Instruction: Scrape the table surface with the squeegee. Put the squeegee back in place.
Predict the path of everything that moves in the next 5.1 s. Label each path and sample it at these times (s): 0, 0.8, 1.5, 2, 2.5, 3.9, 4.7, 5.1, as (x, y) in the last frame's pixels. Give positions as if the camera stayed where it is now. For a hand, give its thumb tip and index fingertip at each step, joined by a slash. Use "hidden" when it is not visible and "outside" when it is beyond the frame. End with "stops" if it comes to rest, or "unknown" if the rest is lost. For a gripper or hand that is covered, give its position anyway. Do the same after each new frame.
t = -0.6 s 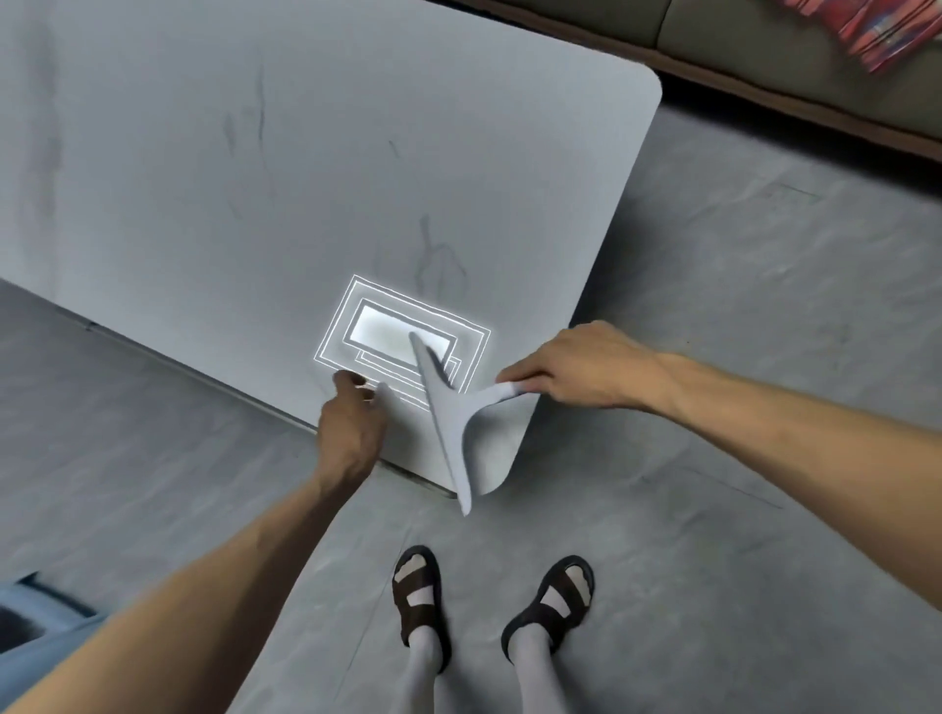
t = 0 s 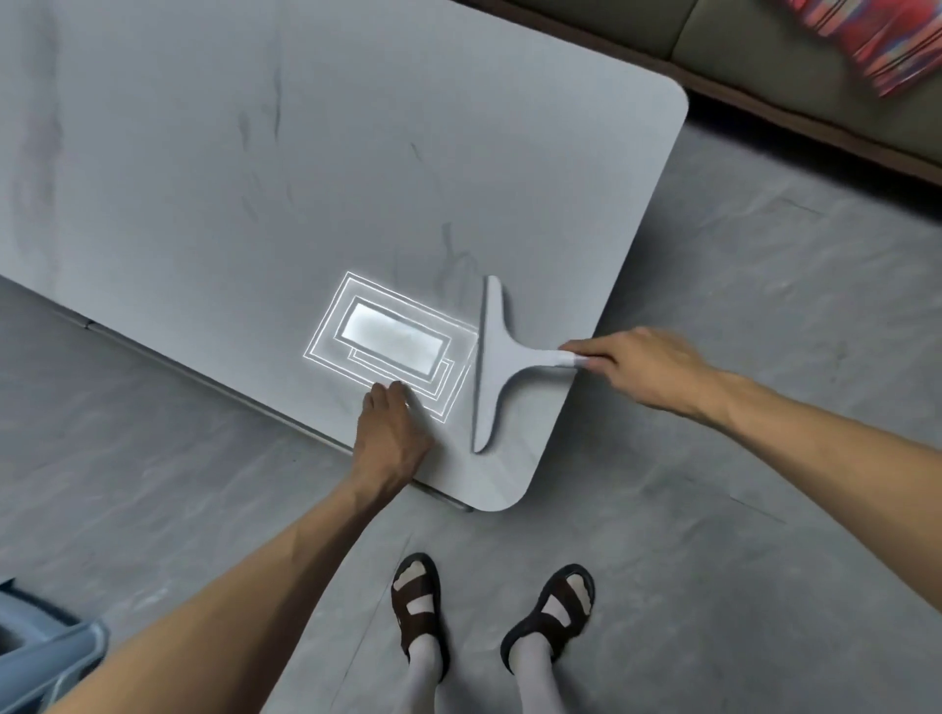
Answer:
white squeegee: (505, 358) (612, 216) (627, 216) (532, 351) (439, 420) (612, 259) (503, 390) outside
left hand: (416, 431)/(399, 396) (489, 440)/(434, 366) (489, 443)/(434, 368) (394, 433)/(398, 400) (357, 423)/(348, 398) (472, 436)/(444, 385) (356, 437)/(367, 404) outside
right hand: (580, 353)/(554, 344) (631, 262)/(613, 241) (634, 236)/(619, 246) (601, 378)/(573, 351) (487, 412)/(475, 408) (642, 303)/(629, 297) (560, 406)/(578, 445) (31, 414)/outside

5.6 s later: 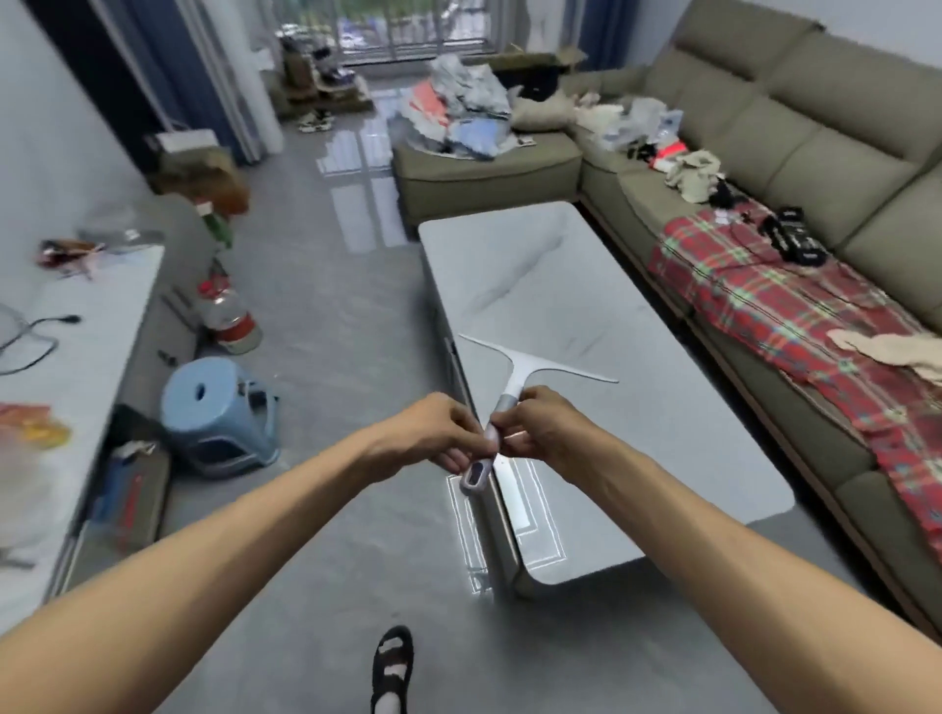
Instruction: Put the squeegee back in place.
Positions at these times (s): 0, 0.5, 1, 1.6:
white squeegee: (520, 369) (101, 647) outside outside
left hand: (498, 448)/(487, 451) outside outside outside
right hand: (498, 425)/(503, 411) outside outside outside

